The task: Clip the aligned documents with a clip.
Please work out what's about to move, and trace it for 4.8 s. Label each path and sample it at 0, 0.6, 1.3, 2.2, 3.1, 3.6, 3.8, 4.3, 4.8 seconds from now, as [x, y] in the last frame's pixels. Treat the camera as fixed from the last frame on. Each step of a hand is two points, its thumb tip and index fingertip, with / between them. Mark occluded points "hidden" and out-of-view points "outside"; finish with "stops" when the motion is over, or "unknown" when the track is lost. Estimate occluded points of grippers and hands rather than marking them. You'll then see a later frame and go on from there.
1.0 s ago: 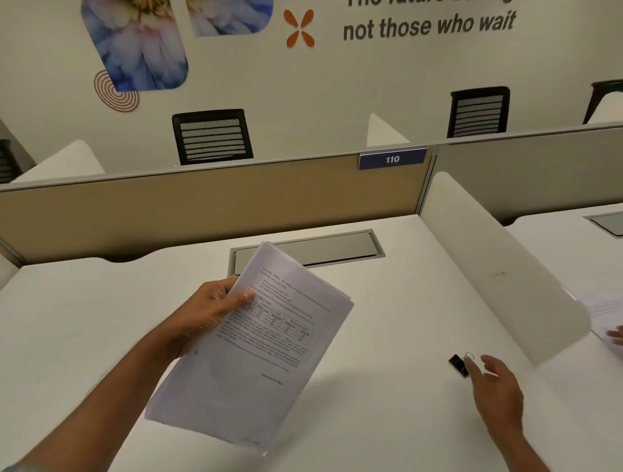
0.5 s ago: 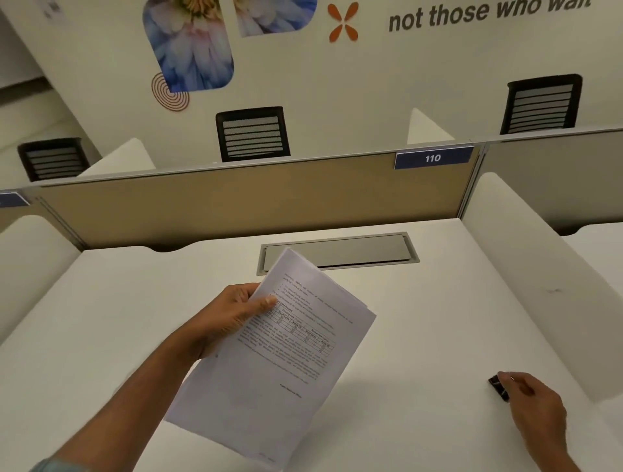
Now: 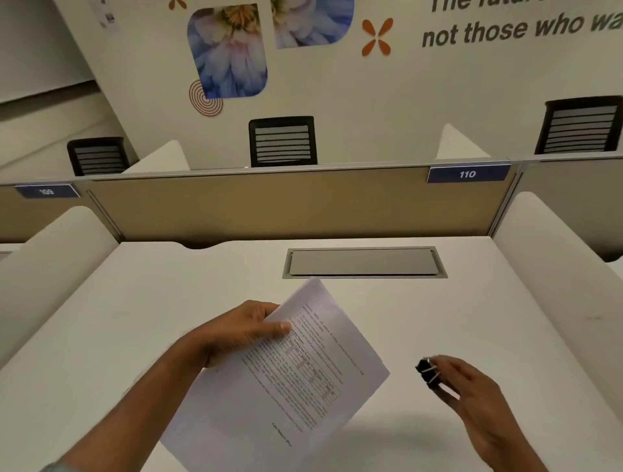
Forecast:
stack of printed papers: [274, 391] [246, 420] [236, 433] [256, 425] [335, 352] [413, 349] [453, 346] [465, 346] [462, 347]
black binder clip: [428, 373] [313, 296] [279, 322] [287, 331] [286, 267] [346, 291] [387, 290] [407, 294] [405, 296]
left hand: [291, 324]/[296, 328] [271, 350]/[279, 354] [267, 360]/[278, 359] [272, 355]/[282, 353] [295, 300]/[305, 294] [370, 323]/[370, 313] [414, 352]/[415, 339] [430, 355]/[426, 355] [429, 352]/[420, 348]
right hand: [436, 365]/[427, 365] [314, 280]/[311, 280] [266, 305]/[260, 275] [271, 316]/[264, 301] [385, 385]/[371, 371] [461, 373]/[461, 363] [498, 369]/[498, 360] [504, 368]/[508, 363] [500, 370]/[526, 367]

